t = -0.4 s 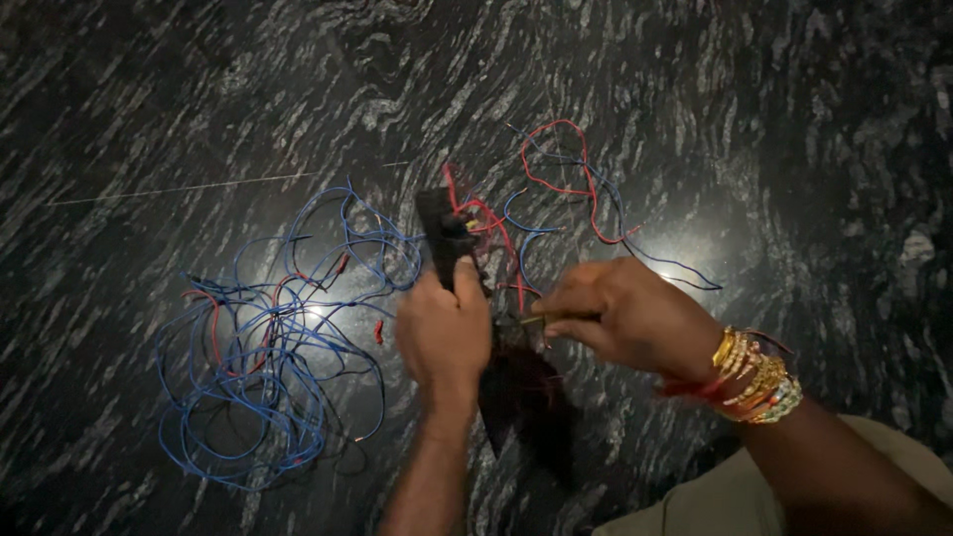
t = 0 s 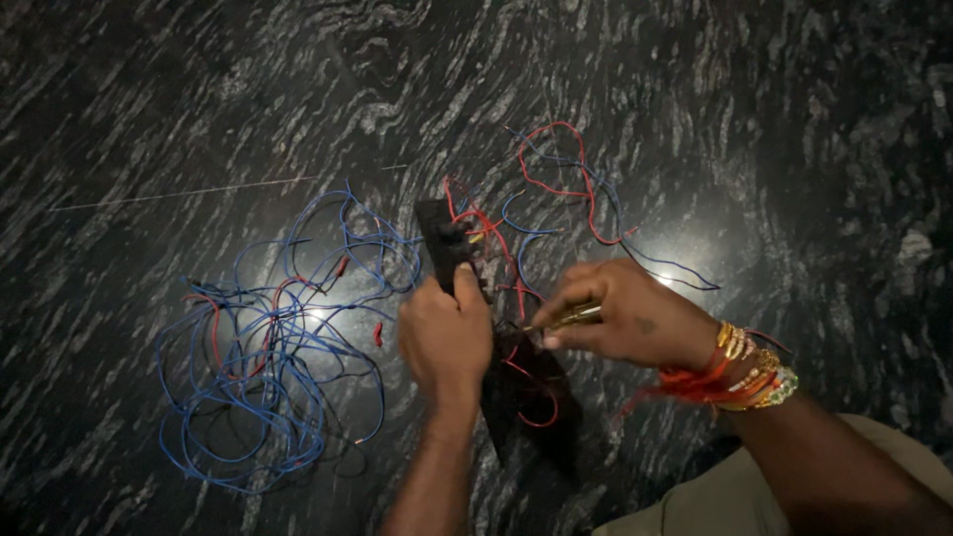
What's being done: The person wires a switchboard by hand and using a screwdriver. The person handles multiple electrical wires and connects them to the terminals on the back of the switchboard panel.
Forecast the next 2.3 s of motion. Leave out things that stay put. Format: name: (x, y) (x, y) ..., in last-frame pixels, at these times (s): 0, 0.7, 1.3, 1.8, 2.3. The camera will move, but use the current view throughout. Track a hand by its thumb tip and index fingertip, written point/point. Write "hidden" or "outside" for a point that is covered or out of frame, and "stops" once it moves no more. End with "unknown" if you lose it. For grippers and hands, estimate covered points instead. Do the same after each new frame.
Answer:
small yellow screwdriver: (563, 317) (553, 325) (541, 330) (551, 325) (552, 322)
right hand: (547, 345)/(532, 330) (544, 326)/(544, 326) (539, 350)/(540, 328) (547, 314)/(556, 328) (553, 319)/(551, 322)

